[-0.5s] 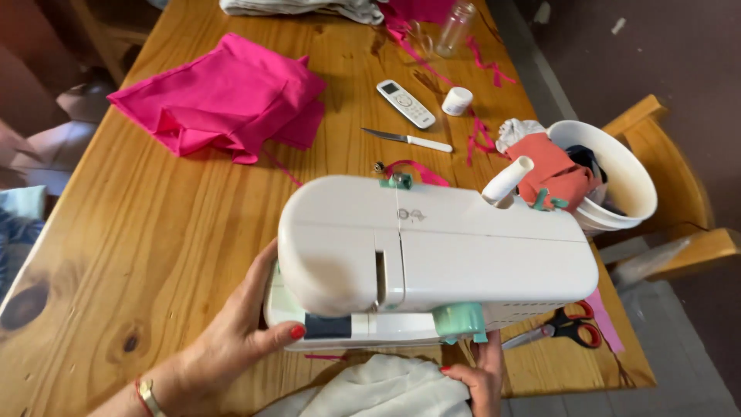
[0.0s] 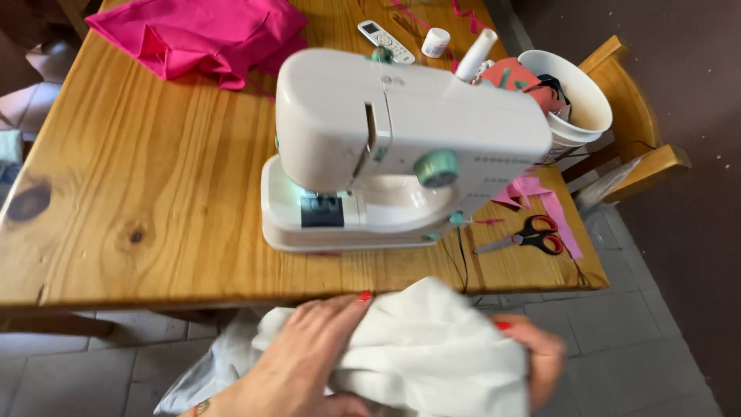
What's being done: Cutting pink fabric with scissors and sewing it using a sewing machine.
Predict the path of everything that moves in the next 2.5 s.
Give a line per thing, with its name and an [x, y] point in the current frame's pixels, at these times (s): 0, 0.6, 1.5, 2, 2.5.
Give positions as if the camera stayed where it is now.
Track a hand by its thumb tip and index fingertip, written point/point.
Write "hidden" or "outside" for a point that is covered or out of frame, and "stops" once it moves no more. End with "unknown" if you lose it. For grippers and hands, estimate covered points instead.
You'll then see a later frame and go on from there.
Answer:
white fabric garment: [411, 353] [339, 303] [289, 374] [325, 360] [293, 354]
left hand: [365, 407]/[357, 297] [255, 202]/[260, 216] [160, 376]/[163, 350] [265, 333]/[272, 341] [152, 301]/[157, 315]
right hand: [506, 337]/[503, 322] [469, 316]/[460, 288] [377, 313]/[369, 310] [398, 286]/[391, 301] [438, 313]/[420, 298]

